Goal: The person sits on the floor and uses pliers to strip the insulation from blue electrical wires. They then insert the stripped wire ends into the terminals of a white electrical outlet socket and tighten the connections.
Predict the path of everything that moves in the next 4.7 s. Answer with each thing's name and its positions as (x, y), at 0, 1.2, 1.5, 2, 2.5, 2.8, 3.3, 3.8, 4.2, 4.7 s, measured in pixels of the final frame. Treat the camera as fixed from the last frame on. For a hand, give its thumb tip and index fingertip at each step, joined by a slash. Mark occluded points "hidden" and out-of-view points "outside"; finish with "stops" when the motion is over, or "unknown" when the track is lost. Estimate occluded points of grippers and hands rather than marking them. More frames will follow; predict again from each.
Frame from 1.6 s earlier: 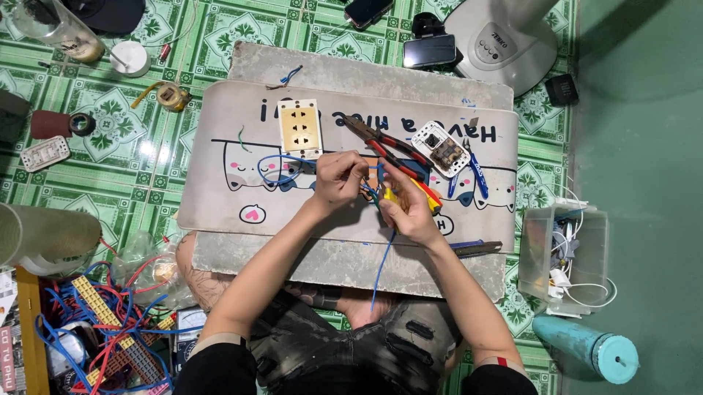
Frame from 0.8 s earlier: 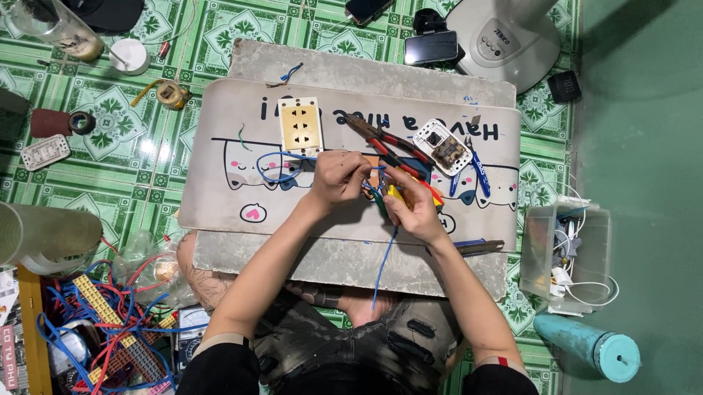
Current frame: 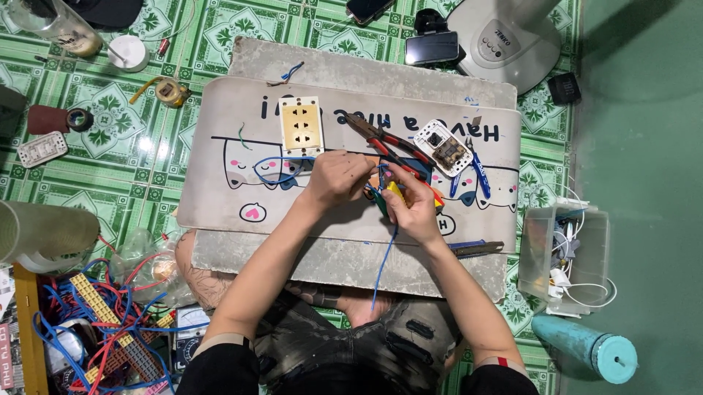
yellow utility knife: (393, 192) (393, 204) (394, 205) (418, 188) (407, 202) (401, 210) stops
left hand: (376, 166)/(370, 175) (375, 167)/(365, 178) (377, 168)/(370, 176) (369, 157)/(366, 157) (381, 170)/(379, 171) (389, 180)/(386, 176) (389, 181)/(386, 176) (388, 175)/(385, 181) (388, 180)/(389, 176) (388, 178)/(388, 175)
right hand: (387, 194)/(388, 165) (385, 193)/(387, 165) (386, 194)/(387, 163) (409, 182)/(417, 166) (388, 177)/(390, 173) (396, 184)/(394, 184) (398, 178)/(397, 181) (403, 174)/(398, 198) (402, 174)/(395, 191) (393, 183)/(388, 190)

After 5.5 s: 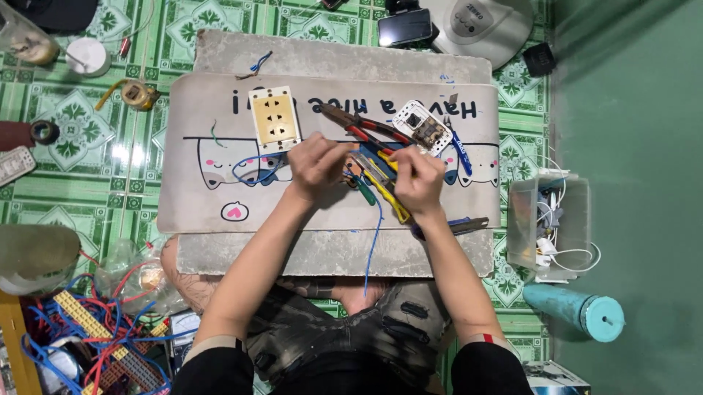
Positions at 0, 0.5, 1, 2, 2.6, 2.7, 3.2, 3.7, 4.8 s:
blue wire attached to the socket: (280, 155) (275, 159) (277, 163) (282, 159) (284, 156) (285, 156) (285, 155) (291, 162) (295, 158)
small blue-handled wire cutters: (458, 150) (453, 148) (450, 146) (382, 160) (375, 169) (377, 170) (376, 168) (373, 168) (371, 163)
left hand: (347, 152)/(353, 149) (320, 141)/(328, 132) (322, 140)/(329, 136) (343, 146)/(349, 139) (346, 150)/(355, 145) (346, 150)/(355, 144) (349, 151)/(357, 144) (367, 161)/(329, 169) (368, 152)/(334, 172)
right hand: (396, 151)/(391, 164) (421, 138)/(421, 152) (451, 157)/(457, 146) (375, 178)/(374, 144) (376, 189)/(363, 155) (376, 187)/(363, 156) (372, 174)/(365, 153) (370, 172)/(360, 158) (372, 172)/(359, 164)

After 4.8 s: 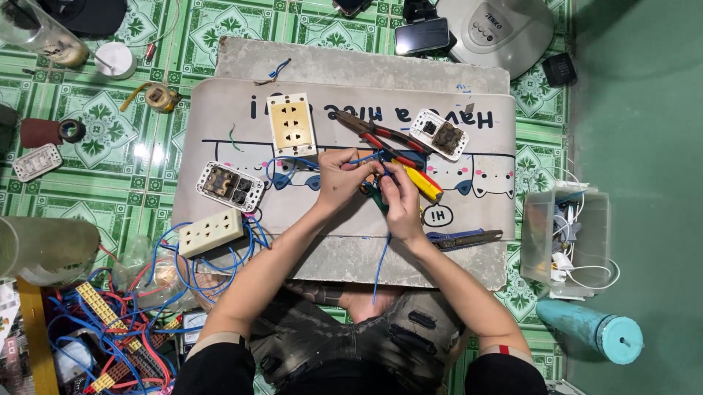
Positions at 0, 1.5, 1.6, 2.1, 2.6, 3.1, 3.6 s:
left hand: (385, 159)/(350, 178) (366, 151)/(370, 154) (366, 151)/(370, 154) (384, 166)/(355, 168) (382, 160)/(343, 179) (381, 155)/(344, 177) (380, 159)/(369, 172)

